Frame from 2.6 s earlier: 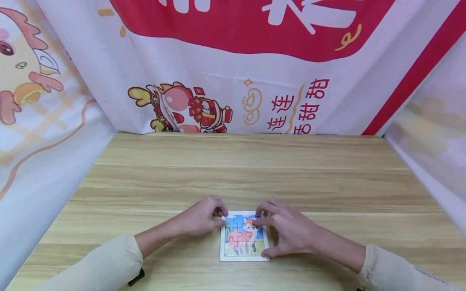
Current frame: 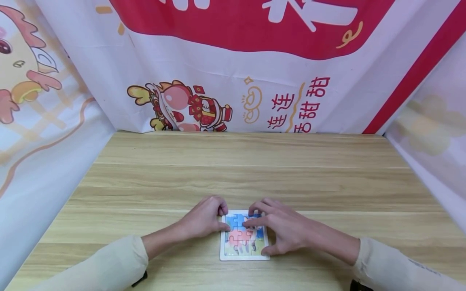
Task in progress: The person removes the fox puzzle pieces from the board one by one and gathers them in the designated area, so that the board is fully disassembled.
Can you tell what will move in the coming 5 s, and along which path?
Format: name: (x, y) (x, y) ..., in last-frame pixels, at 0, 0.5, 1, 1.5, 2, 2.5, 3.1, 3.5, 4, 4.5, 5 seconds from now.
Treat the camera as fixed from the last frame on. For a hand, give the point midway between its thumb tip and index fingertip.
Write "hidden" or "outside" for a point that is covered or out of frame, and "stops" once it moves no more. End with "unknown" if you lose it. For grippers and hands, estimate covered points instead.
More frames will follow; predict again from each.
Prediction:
blue and green sky corner puzzle piece: (231, 221) (231, 221) (231, 220) (231, 220) (231, 218) (226, 196) (223, 177) (221, 168) (221, 164) stops
left hand: (225, 222) (226, 223) (227, 221) (227, 221) (226, 214) (221, 192) (219, 173) (217, 163) stops

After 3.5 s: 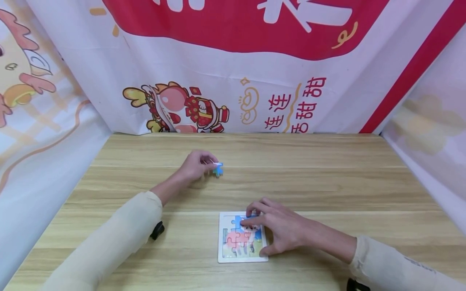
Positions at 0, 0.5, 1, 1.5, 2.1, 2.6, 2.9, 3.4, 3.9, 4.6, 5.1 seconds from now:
left hand: (214, 164) (214, 162) (215, 161) (215, 161) (215, 162) (214, 165) (218, 177) (230, 207) (231, 222) stops

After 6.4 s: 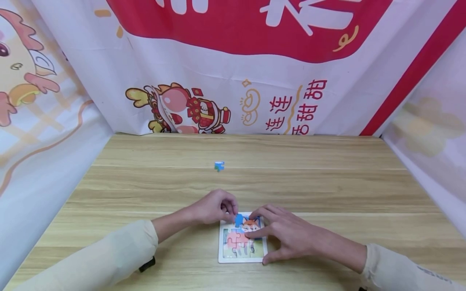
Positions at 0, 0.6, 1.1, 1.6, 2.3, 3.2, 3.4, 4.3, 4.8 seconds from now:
blue puzzle piece with orange fox ear: (242, 220) (240, 201) (239, 188) (239, 176) (241, 162) (241, 164) stops
left hand: (232, 217) (231, 198) (232, 185) (232, 173) (234, 158) (234, 161) stops

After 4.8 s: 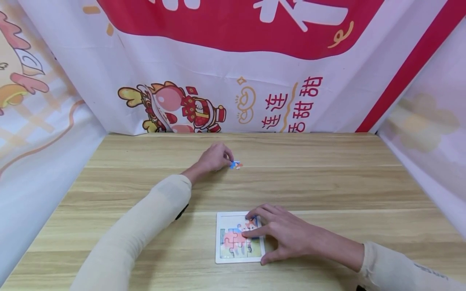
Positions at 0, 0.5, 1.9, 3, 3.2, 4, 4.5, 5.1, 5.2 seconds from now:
fox face corner puzzle piece: (250, 224) (250, 224) (250, 224) (250, 224) (250, 224) (251, 222) (253, 220) (256, 211) (257, 207)
left hand: (229, 162) (228, 164) (229, 219) (237, 236) stops
right hand: (246, 247) (245, 247) (247, 226) (244, 221) (244, 221) (246, 221) (248, 217) (252, 205) (253, 203)

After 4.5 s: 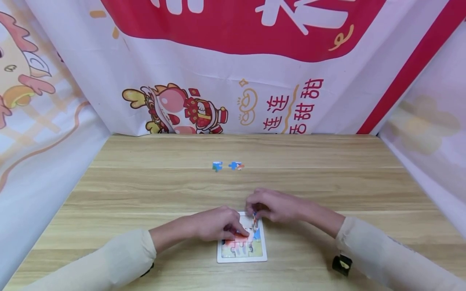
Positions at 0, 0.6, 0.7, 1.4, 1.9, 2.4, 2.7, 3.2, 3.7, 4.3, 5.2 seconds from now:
fox face corner puzzle piece: (255, 220) (257, 210) (258, 207) (261, 189) (262, 177) (260, 169) (257, 165) stops
right hand: (249, 216) (254, 205) (254, 203) (256, 185) (260, 173) (257, 165) (254, 162) (250, 161) (249, 161) (249, 162) (257, 197)

